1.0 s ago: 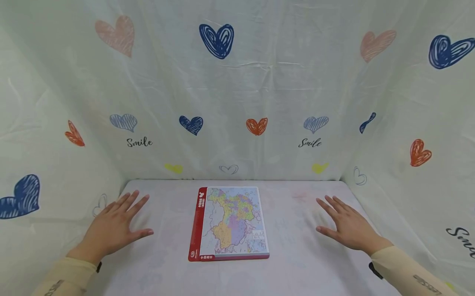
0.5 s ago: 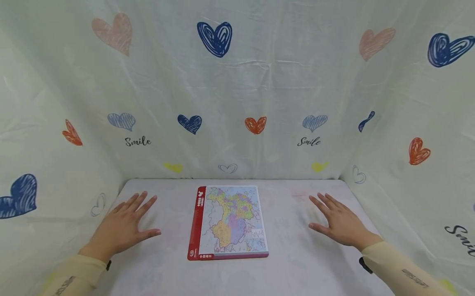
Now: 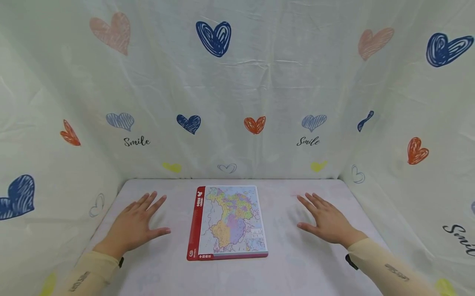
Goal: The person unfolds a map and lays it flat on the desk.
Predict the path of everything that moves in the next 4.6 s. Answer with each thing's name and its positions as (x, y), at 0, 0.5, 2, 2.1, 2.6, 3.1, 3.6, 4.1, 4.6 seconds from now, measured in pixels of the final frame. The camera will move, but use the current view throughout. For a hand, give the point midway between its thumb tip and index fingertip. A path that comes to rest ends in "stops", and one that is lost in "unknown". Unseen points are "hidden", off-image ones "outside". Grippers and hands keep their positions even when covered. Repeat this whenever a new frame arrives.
left hand: (163, 216) (173, 217) (193, 225) (193, 226) (194, 229) (196, 227) stops
right hand: (298, 213) (288, 215) (261, 219) (260, 220) (256, 223) (253, 224) (252, 223) (255, 219) (254, 218)

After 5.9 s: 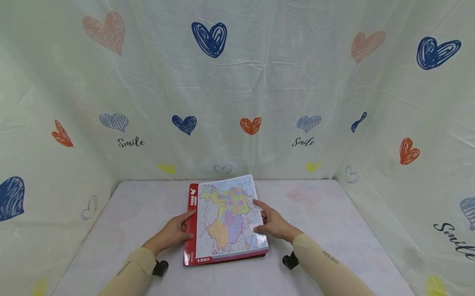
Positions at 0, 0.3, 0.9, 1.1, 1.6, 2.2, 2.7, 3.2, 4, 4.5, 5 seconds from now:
colorful folding map with red border: (225, 220) (226, 220) (227, 219) (228, 219) (228, 218) (228, 218) (229, 217) (230, 216) (232, 213) stops
left hand: (191, 225) (191, 225) (190, 225) (189, 225) (186, 225) (183, 225) (181, 225) (179, 225) (173, 225) (167, 225) (163, 226)
right hand: (251, 217) (252, 215) (257, 213) (258, 213) (264, 211) (269, 209) (275, 209) (277, 208) (283, 206) (288, 206) (293, 206)

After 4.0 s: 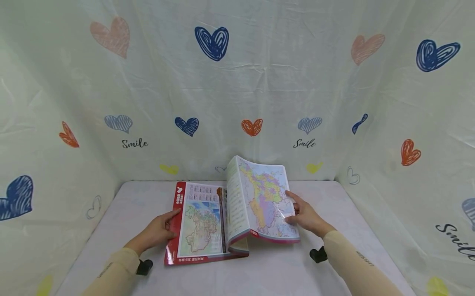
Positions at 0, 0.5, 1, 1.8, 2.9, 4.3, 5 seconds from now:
left hand: (175, 225) (170, 225) (166, 226) (162, 224) (159, 223) (148, 224) (144, 224)
right hand: (284, 207) (289, 207) (294, 207) (300, 206) (304, 206) (316, 207) (325, 210)

